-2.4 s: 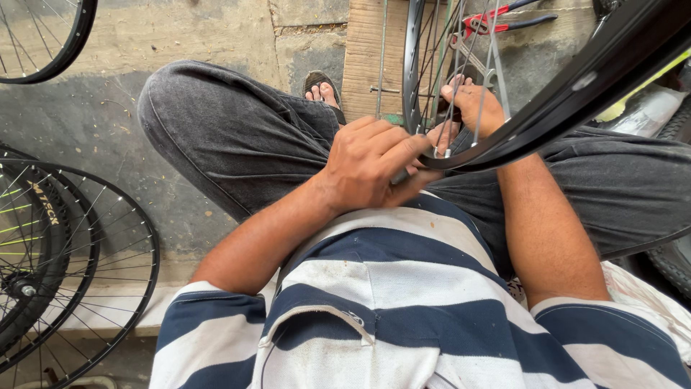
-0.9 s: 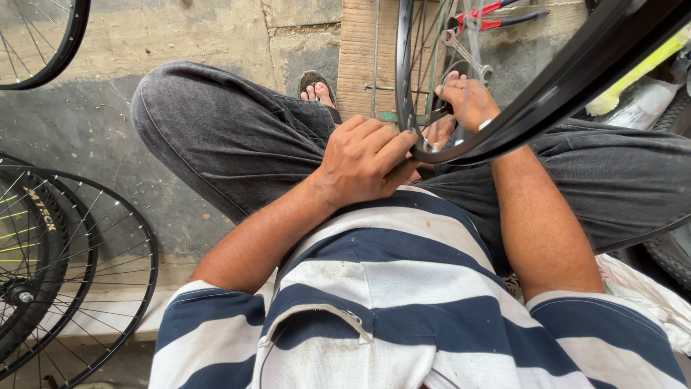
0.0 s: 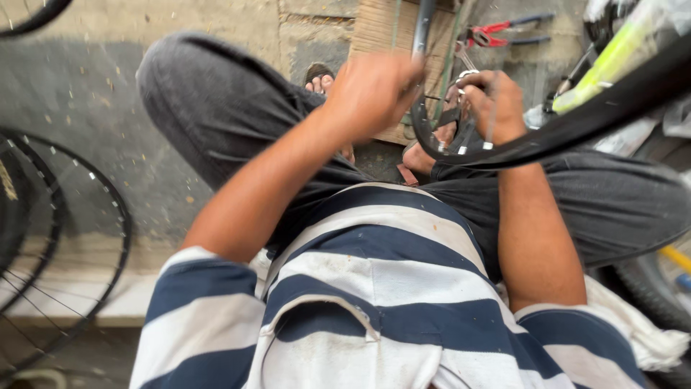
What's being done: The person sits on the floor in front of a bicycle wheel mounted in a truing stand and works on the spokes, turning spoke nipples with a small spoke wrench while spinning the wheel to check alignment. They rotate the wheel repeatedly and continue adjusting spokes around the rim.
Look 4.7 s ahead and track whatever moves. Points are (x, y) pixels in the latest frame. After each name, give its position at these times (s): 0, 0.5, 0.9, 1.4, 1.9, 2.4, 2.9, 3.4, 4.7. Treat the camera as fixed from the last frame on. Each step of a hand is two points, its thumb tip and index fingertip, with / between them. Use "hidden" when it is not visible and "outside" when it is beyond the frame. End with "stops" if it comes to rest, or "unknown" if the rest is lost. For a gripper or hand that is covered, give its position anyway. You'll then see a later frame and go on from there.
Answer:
black spoked bicycle wheel: (529, 76) (538, 68) (543, 69) (548, 58) (556, 40) (532, 60) (540, 60) (543, 54) (551, 62)
small round metal spoke wrench: (466, 79) (451, 101) (441, 103) (445, 105) (454, 119) (438, 89) (451, 111) (450, 123) (449, 105)
left hand: (415, 93)/(412, 81) (466, 68)/(447, 15) (463, 71)/(449, 31) (449, 122)/(445, 96) (453, 131)/(470, 113) (450, 100)/(453, 80) (462, 126)/(447, 103) (447, 132)/(462, 114) (453, 110)/(443, 89)
right hand: (467, 90)/(462, 86) (452, 108)/(451, 86) (439, 114)/(450, 90) (437, 145)/(445, 136) (449, 152)/(458, 146) (464, 154)/(475, 149) (466, 157)/(476, 148) (506, 163)/(507, 147) (455, 128)/(465, 115)

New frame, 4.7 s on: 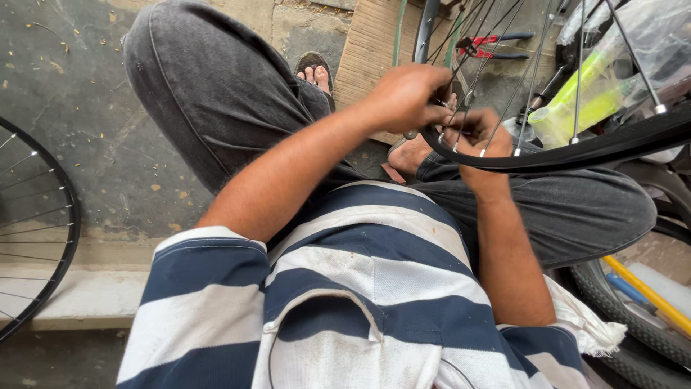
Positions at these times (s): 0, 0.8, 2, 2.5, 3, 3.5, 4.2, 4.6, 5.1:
left hand: (447, 114)/(440, 93) (485, 95)/(469, 41) (490, 93)/(476, 39) (478, 90)/(467, 37) (466, 81)/(459, 28) (478, 89)/(464, 42) (457, 79)/(453, 25) (453, 59)/(458, 4) (452, 60)/(455, 10)
right hand: (446, 132)/(456, 120) (436, 105)/(434, 105) (441, 88)/(444, 66) (463, 91)/(472, 80) (448, 118)/(440, 92) (442, 106)/(454, 95) (426, 100)/(432, 85) (451, 106)/(448, 84) (447, 117)/(433, 97)

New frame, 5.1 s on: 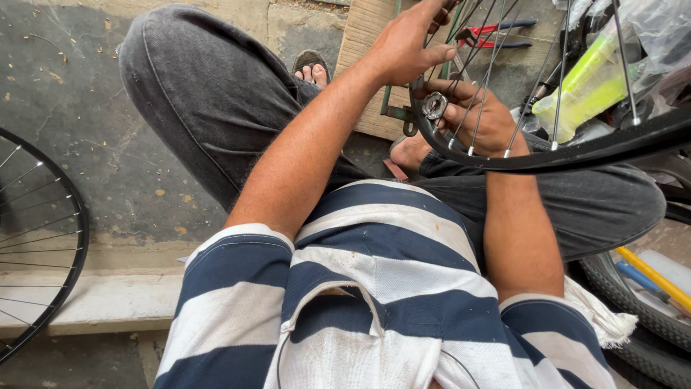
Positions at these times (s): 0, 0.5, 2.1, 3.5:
small round metal spoke wrench: (434, 105) (444, 113) (433, 108) (475, 68)
left hand: (450, 53)/(451, 1) (455, 68)/(451, 19) (446, 23)/outside (462, 176)/(468, 151)
right hand: (446, 111)/(432, 91) (435, 118)/(446, 91) (427, 111)/(430, 101) (480, 73)/(483, 67)

